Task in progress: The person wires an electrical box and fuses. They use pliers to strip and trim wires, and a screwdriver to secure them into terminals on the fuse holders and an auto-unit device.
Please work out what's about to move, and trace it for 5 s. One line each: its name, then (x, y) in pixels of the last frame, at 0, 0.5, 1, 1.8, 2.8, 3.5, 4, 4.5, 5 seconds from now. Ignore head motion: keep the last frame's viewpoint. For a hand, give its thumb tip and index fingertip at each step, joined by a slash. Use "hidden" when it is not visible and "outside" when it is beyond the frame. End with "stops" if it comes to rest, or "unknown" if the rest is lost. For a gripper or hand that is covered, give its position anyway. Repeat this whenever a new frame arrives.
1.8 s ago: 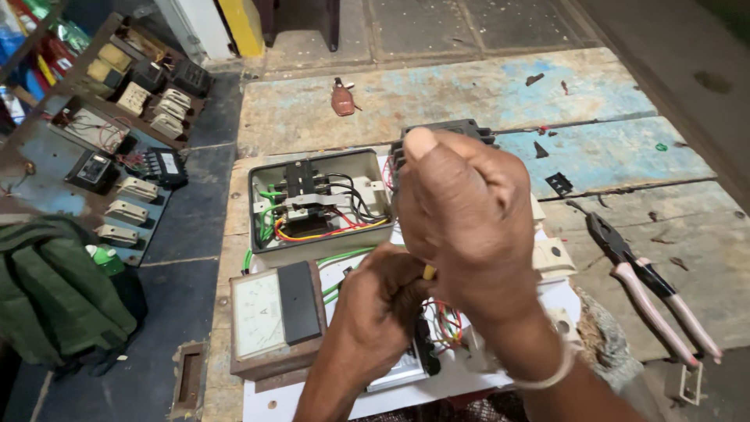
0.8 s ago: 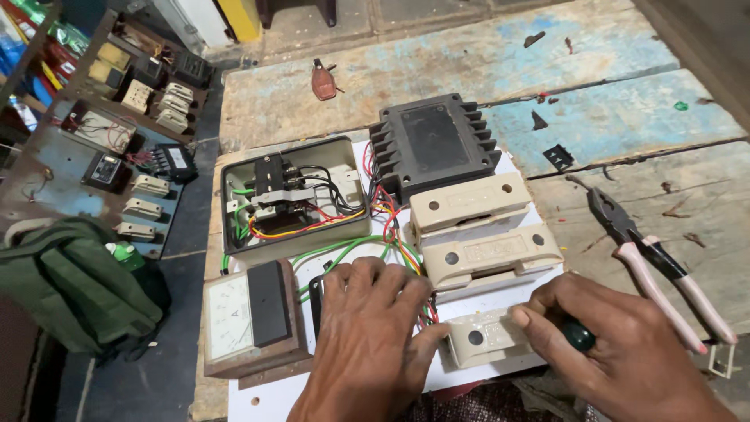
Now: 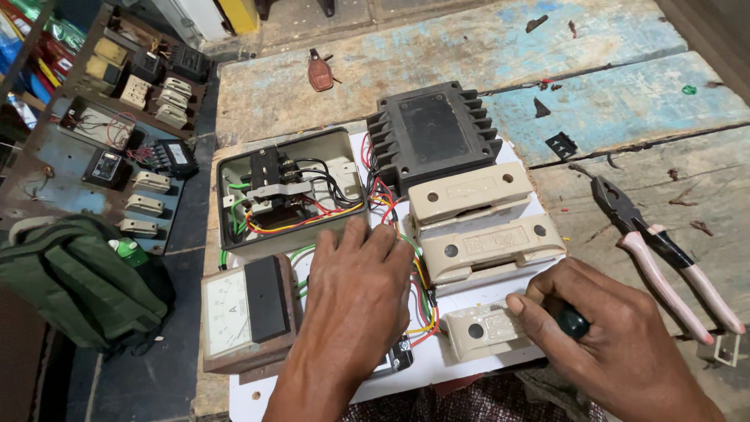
left hand: (393, 281)/(398, 266) (404, 267)/(398, 266) (413, 278)/(396, 288) (398, 277)/(391, 264) (389, 301)/(401, 290) (419, 321)/(415, 297) (421, 318)/(408, 292) (419, 319)/(412, 274) (416, 317)/(417, 276)
right hand: (521, 310)/(536, 302) (521, 305)/(537, 301) (515, 301)/(533, 302) (515, 301)/(535, 304) (514, 299)/(533, 305) stops

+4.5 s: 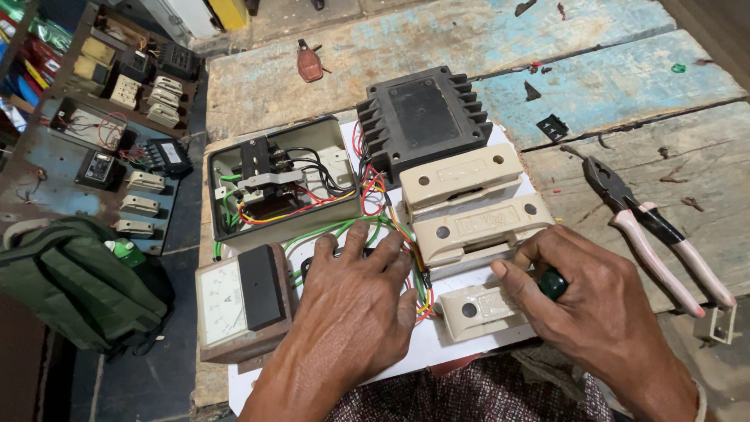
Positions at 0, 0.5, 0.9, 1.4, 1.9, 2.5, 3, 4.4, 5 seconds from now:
green-handled screwdriver with yellow shaft: (550, 281) (552, 282) (550, 282) (545, 280) (545, 284) (547, 281) (542, 273) (538, 268) (537, 269)
left hand: (410, 297)/(403, 254) (408, 296)/(408, 257) (402, 304)/(396, 289) (384, 293)/(398, 262) (390, 292)/(383, 265) (380, 273)/(386, 248) (388, 282)/(400, 260) (416, 305)/(402, 274) (406, 298)/(400, 271)
right hand: (498, 267)/(525, 269) (501, 270)/(523, 273) (497, 268)/(523, 274) (500, 273)/(518, 272) (502, 278)/(501, 270) (510, 272)/(506, 267) (502, 266)/(510, 262) (504, 262)/(497, 257) (502, 261)/(501, 257)

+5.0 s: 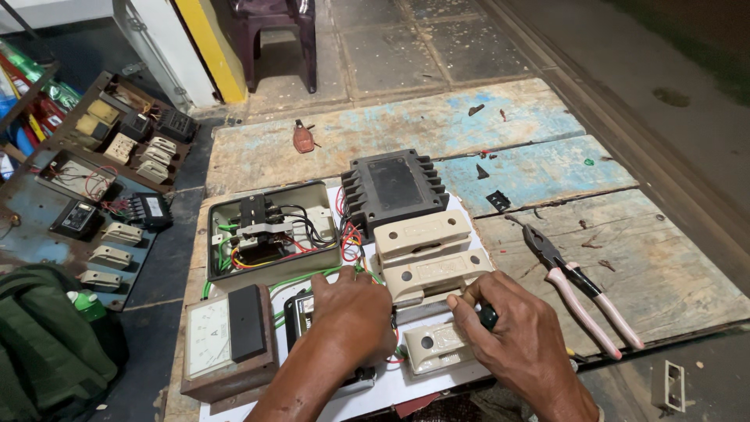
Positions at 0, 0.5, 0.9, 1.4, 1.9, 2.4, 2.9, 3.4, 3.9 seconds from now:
green-handled screwdriver with yellow shaft: (486, 315) (488, 315) (488, 316) (489, 315) (488, 313) (600, 286) (419, 256) (401, 248) (357, 258)
left hand: (375, 344)/(371, 319) (378, 334)/(374, 308) (377, 331)/(373, 311) (388, 349)/(373, 333) (387, 345)/(378, 326) (350, 341)/(337, 287) (346, 368)/(319, 284) stops
right hand: (459, 309)/(457, 305) (463, 310)/(453, 302) (462, 311)/(455, 305) (464, 311)/(456, 302) (459, 308)/(465, 306) (542, 269)/(550, 290) (483, 148)/(467, 202) (457, 139)/(437, 191) (400, 144)/(374, 195)

